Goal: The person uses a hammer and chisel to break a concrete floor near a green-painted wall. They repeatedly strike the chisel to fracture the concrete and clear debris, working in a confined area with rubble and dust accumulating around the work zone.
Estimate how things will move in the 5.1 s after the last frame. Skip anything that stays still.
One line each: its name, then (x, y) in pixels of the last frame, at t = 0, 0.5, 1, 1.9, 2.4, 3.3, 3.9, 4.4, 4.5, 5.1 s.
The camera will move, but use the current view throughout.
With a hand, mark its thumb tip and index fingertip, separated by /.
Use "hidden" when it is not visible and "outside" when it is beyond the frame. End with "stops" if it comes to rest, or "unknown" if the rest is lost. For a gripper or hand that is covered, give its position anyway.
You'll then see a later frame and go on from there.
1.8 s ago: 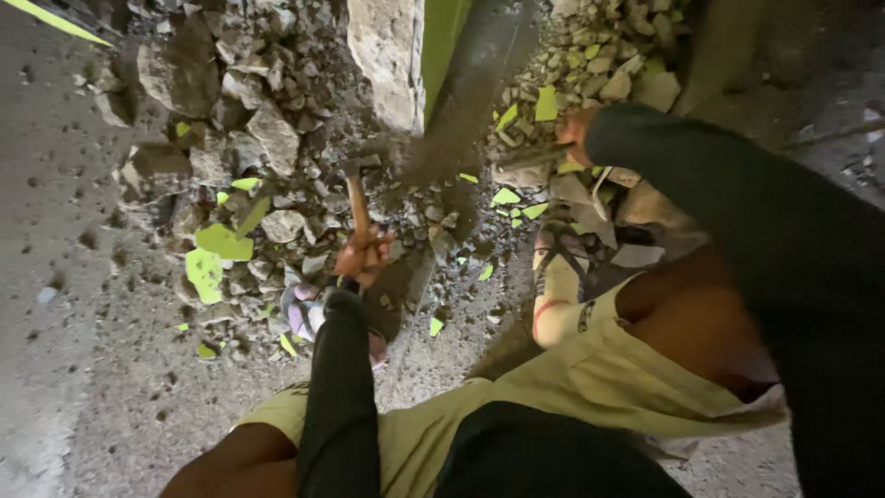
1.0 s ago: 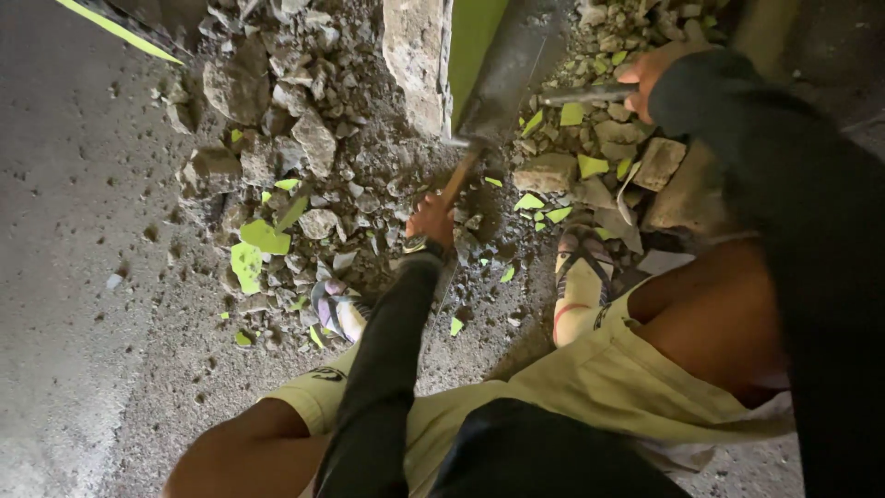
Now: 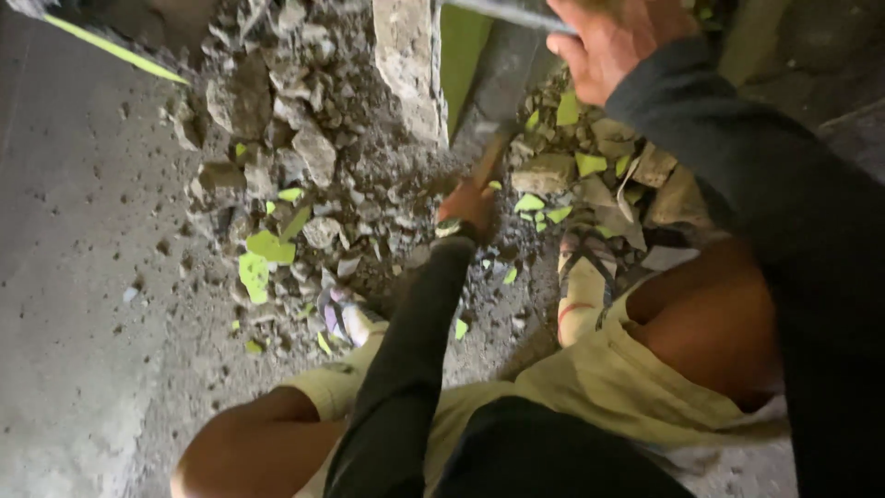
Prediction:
claw hammer with wooden handle: (487, 162) (470, 168) (512, 168) (453, 193) (473, 204) (452, 229) (465, 203) (454, 198) (456, 177) (430, 195)
steel chisel: (523, 12) (482, 14) (417, 52) (469, 37) (517, 74) (459, 111) (498, 115) (483, 100) (484, 96) (475, 105)
left hand: (488, 190)/(471, 198) (471, 193)/(451, 204) (500, 216)/(522, 162) (457, 220)/(448, 191) (492, 235)/(490, 249) (466, 261)/(444, 222) (477, 239)/(470, 242) (462, 206)/(460, 209) (463, 209)/(463, 217) (438, 197)/(431, 190)
right hand: (561, 32)/outside (551, 30)/outside (490, 63)/(481, 36) (532, 57)/(525, 20) (565, 78)/(583, 88) (484, 117)/(497, 102) (563, 95)/(528, 84) (547, 80)/(525, 77) (543, 80)/(522, 73) (535, 83)/(516, 80)

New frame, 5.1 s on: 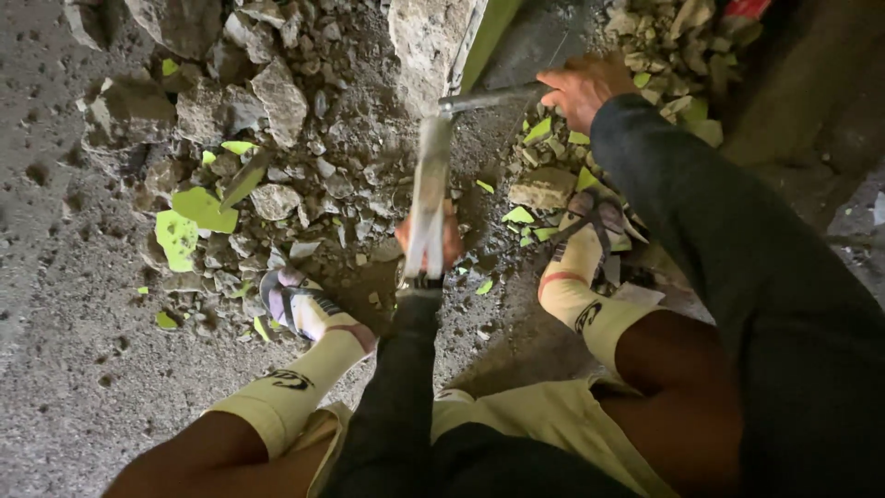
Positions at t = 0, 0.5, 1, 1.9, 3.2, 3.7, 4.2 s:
claw hammer with wooden handle: (430, 191) (411, 154) (432, 144) (423, 160) (401, 186) (416, 158) (459, 199)
steel chisel: (498, 97) (501, 98) (503, 96) (494, 99) (487, 105) (491, 108) (512, 121)
left hand: (439, 195)/(433, 186) (444, 197)/(443, 216) (453, 194)/(448, 215) (446, 204)/(442, 217) (457, 212)/(454, 222) (464, 186)/(474, 205) (492, 229)/(470, 200)
right hand: (573, 95)/(552, 83) (558, 99)/(547, 96) (563, 102)/(549, 96) (560, 107)/(551, 94) (543, 122)/(542, 111) (543, 120)/(538, 112) (570, 125)/(555, 102)

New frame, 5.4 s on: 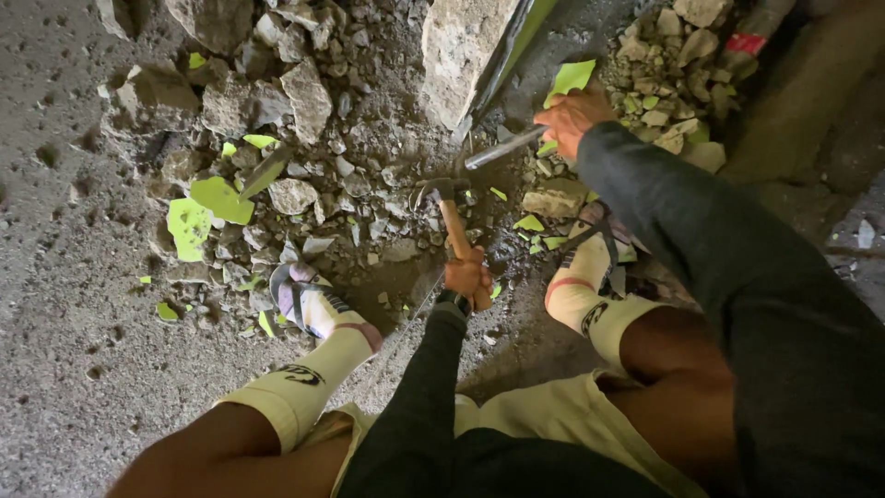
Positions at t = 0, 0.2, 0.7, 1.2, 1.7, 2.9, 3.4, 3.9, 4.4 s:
claw hammer with wooden handle: (452, 224) (450, 223) (454, 230) (425, 220) (418, 198) (504, 99) (480, 78) (496, 75) (485, 101)
steel chisel: (509, 145) (506, 142) (523, 118) (494, 156) (501, 141) (489, 145) (483, 135) stops
left hand: (482, 253)/(481, 260) (480, 251)/(479, 264) (489, 247)/(487, 265) (432, 250)/(441, 261) (418, 224)/(398, 242) (483, 136)/(459, 138) (466, 135)/(449, 135) (473, 131)/(465, 131) (471, 148)/(447, 165)
right hand: (553, 137)/(552, 134) (563, 132)/(557, 126) (553, 144)/(569, 150) (486, 188)/(493, 186) (489, 179)/(495, 171) (485, 181)/(494, 166) stops

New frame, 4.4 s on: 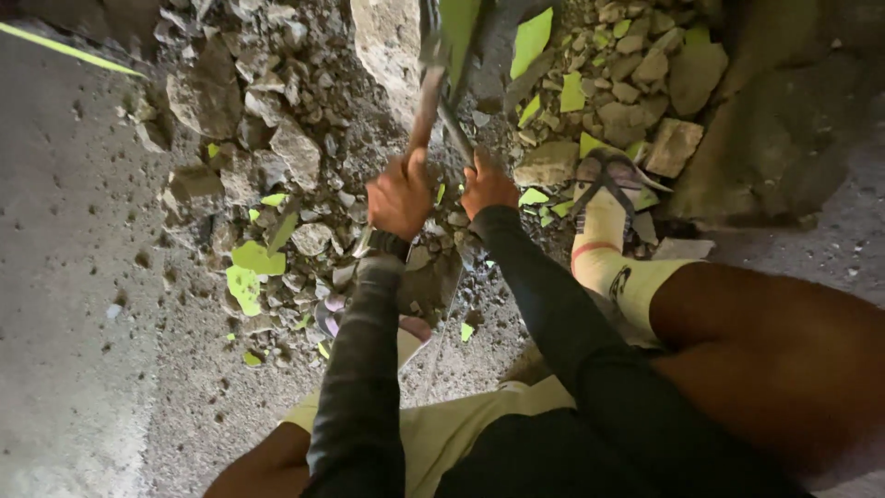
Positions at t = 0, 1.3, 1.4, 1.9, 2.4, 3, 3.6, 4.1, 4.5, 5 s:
claw hammer with wooden handle: (427, 104) (436, 86) (427, 83) (428, 195) (438, 233) (435, 228) (453, 229) (444, 216) (354, 188) (399, 184)
steel chisel: (456, 133) (460, 141) (458, 139) (492, 140) (479, 145) (490, 139) (464, 138) (446, 133) (442, 139) (417, 137)
left hand: (425, 153)/(417, 173) (432, 144)/(425, 161) (431, 147)/(425, 156) (433, 227)/(429, 234) (454, 254)/(454, 275) (453, 251)/(456, 270) (472, 252)/(473, 265) (455, 238)/(472, 254) (379, 206)/(397, 201) (416, 204)/(437, 211)
right hand: (468, 175)/(478, 152) (469, 181)/(479, 157) (469, 182)/(478, 157) (483, 181)/(496, 164) (480, 175)/(483, 179) (491, 169)/(486, 177) (486, 166)/(494, 146) (477, 135)/(476, 119) (476, 136)/(481, 127) (444, 122)/(452, 118)

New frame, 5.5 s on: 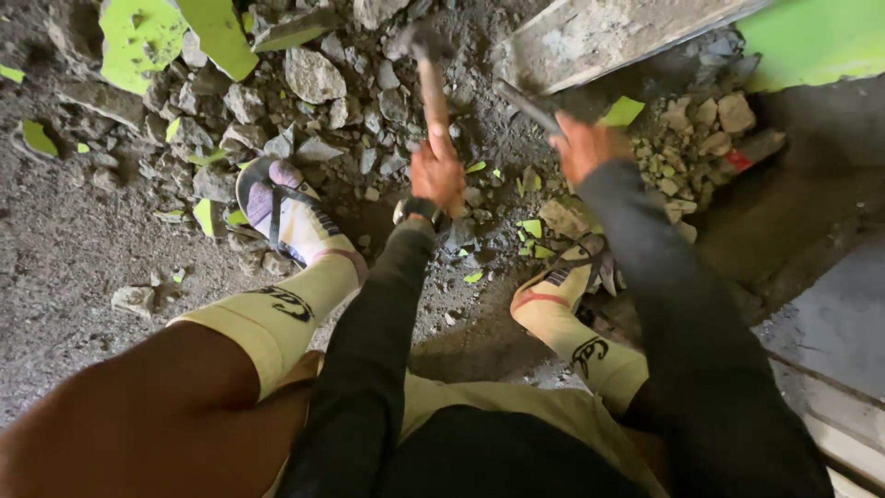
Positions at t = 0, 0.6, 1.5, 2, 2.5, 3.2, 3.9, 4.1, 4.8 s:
claw hammer with wooden handle: (431, 91) (467, 140) (563, 158) (533, 140) (522, 148) (568, 192) (507, 118) (503, 119) (557, 175)
steel chisel: (531, 109) (628, 123) (695, 105) (746, 72) (734, 83) (721, 78) (715, 80) (716, 65) (721, 64)
left hand: (447, 139)/(450, 154) (461, 186)/(451, 175) (535, 183)/(518, 172) (506, 174)/(518, 147) (503, 173)/(480, 177) (541, 199)/(512, 182) (496, 142)/(477, 127) (479, 157)/(452, 165) (534, 201)/(533, 176)
right hand: (554, 140)/(559, 117) (643, 168)/(656, 146) (724, 145)/(733, 154) (762, 126)/(779, 120) (757, 123)/(772, 130) (742, 124)/(757, 128) (740, 124)/(756, 120) (734, 118)/(751, 105) (740, 116)/(751, 122)

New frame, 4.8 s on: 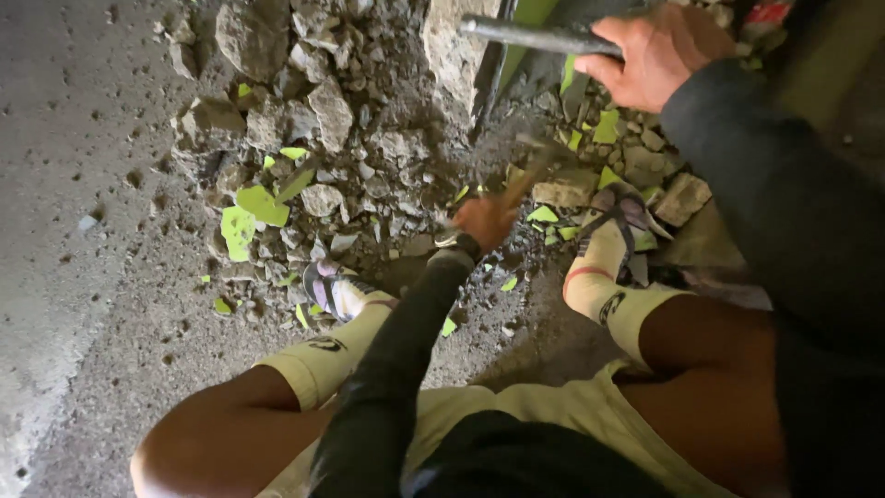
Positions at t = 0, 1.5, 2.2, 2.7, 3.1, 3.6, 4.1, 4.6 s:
claw hammer with wooden handle: (523, 180) (474, 166) (482, 171) (451, 164) (391, 179) (440, 165) (427, 143) (450, 163)
steel chisel: (539, 37) (553, 51) (550, 53) (534, 49) (546, 65) (549, 69) (557, 81) (547, 89)
left hand: (510, 212)/(506, 191) (474, 187)/(458, 208) (469, 200)/(464, 195) (450, 196)/(436, 212) (408, 200)/(415, 222) (425, 185)/(440, 154) (441, 169)/(450, 179) (470, 180)/(462, 175)
right hand: (591, 57)/(611, 52) (600, 62)/(615, 63) (601, 63)/(615, 50) (584, 64)/(597, 44) (592, 77)/(613, 59) (590, 78)/(609, 60) (608, 94)/(606, 70) (595, 95)/(601, 83)

